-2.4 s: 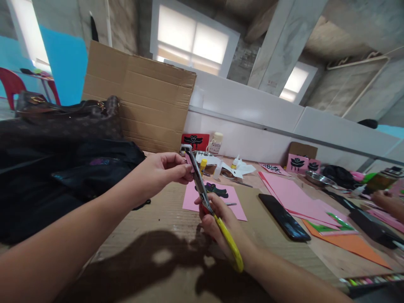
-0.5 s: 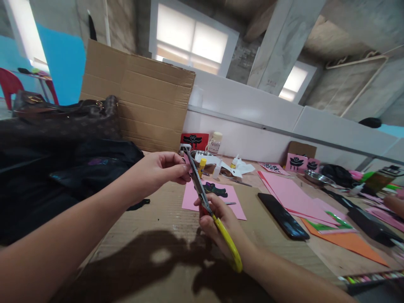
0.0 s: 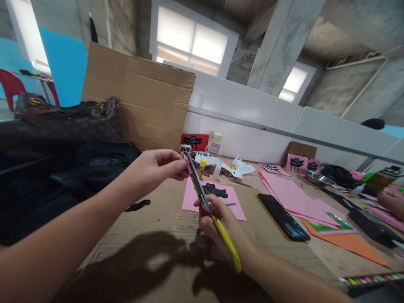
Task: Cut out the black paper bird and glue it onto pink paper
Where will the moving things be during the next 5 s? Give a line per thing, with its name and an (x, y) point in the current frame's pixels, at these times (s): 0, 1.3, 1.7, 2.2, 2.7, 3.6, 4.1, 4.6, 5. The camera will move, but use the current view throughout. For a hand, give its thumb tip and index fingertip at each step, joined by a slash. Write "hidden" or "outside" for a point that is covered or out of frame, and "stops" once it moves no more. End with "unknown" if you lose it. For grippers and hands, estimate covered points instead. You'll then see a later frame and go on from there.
small pink-backed paper strip: (187, 164) (189, 168) (191, 171) (190, 171) (190, 171) (190, 171) (190, 170) (187, 173) (187, 175)
left hand: (195, 165)/(189, 170) (194, 171)/(188, 173) (197, 172)/(190, 176) (197, 174)/(189, 177) (198, 173)/(190, 177) (196, 173)/(188, 175) (197, 169)/(189, 172) (192, 172)/(184, 175) (194, 173)/(185, 179)
right hand: (194, 219)/(196, 208) (200, 215)/(194, 207) (201, 214)/(195, 206) (199, 213)/(195, 207) (200, 214)/(195, 207) (197, 218)/(196, 208) (195, 216)/(198, 207) (199, 218)/(196, 210) (199, 216)/(197, 211)

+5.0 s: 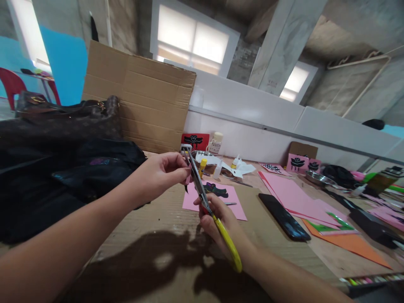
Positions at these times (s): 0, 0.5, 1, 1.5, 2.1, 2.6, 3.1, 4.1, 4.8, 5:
yellow and red scissors: (212, 214) (212, 214) (213, 214) (212, 214) (213, 214) (221, 192) (267, 219) (262, 208) stops
small pink-backed paper strip: (188, 174) (188, 175) (189, 175) (188, 176) (189, 177) (184, 169) (173, 180) hidden hidden (185, 204)
black paper offcut: (186, 188) (185, 189) (187, 189) (184, 190) (184, 191) (179, 210) (179, 210) (179, 210) hidden hidden
left hand: (195, 172)/(186, 178) (194, 172)/(184, 178) (194, 174)/(186, 177) (191, 175)/(184, 178) (193, 174)/(185, 177) (190, 166)/(182, 171) (177, 182)/(174, 185) (178, 185)/(175, 186) (180, 187)/(177, 189) (185, 198)/(185, 204)
right hand: (200, 215)/(198, 210) (200, 216)/(196, 208) (200, 217)/(196, 208) (200, 218)/(196, 209) (201, 217)/(196, 208) (206, 195)/(207, 190) (262, 219)/(256, 206) (272, 260)/(298, 281) (229, 259)/(237, 286) (212, 188)/(211, 189)

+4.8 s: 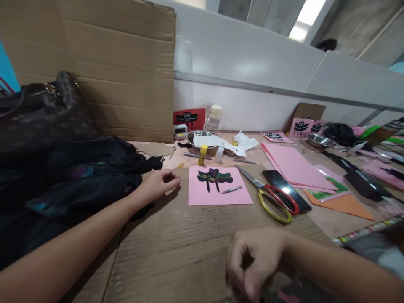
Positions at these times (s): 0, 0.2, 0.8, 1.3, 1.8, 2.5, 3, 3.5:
small pink-backed paper strip: hidden (191, 202) (198, 224) stops
yellow glue stick: (202, 156) (202, 156) (208, 152) (207, 224) (218, 215) (215, 196) (206, 207) (213, 215)
yellow glue cap: (204, 149) (204, 149) (207, 147) (202, 224) (188, 191) (177, 163) stops
left hand: (183, 181)/(180, 182) (191, 196)/(191, 200) (198, 211)/(202, 213) (220, 241)/(206, 225) unknown
right hand: (252, 294)/(255, 290) (219, 185)/(216, 183) (204, 153)/(202, 152) (206, 234)/(199, 217) (214, 227)/(218, 217) (212, 205)/(210, 197) (206, 231)/(198, 198) (218, 228)/(204, 217)

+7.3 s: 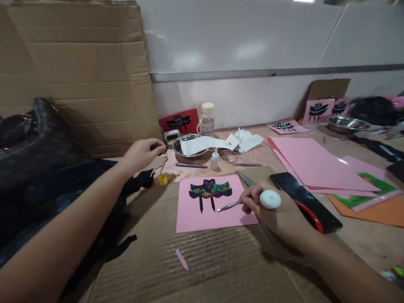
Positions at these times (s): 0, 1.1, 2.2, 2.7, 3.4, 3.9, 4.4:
small pink-backed paper strip: (182, 259) (182, 259) (190, 229) (188, 232) (185, 237) (184, 234) (188, 240)
yellow glue stick: hidden (236, 208) (220, 223) (226, 224) (221, 228) (216, 228) (216, 235)
metal tweezers: hidden (226, 203) (234, 195) stops
left hand: (173, 153)/(171, 153) outside/(207, 272) (193, 266)/(203, 244) unknown

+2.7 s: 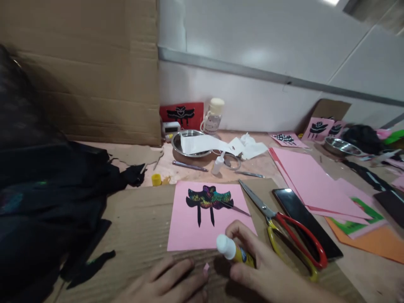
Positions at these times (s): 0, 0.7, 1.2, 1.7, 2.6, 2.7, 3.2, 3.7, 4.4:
small pink-backed paper strip: (198, 280) (194, 288) (190, 279) (192, 283) (193, 273) (193, 264) (193, 273) (194, 272) (196, 276)
yellow glue stick: (235, 252) (227, 255) (219, 254) (219, 263) (225, 262) (222, 275) (224, 268) (225, 260) (221, 265)
right hand: (233, 271)/(228, 253) (228, 251)/(224, 264) (217, 254)/(215, 256) (216, 280)/(208, 252) (218, 270)/(214, 260) (218, 275)/(213, 270) (221, 266)/(215, 265) (222, 260)/(215, 258) (218, 261)/(212, 261)

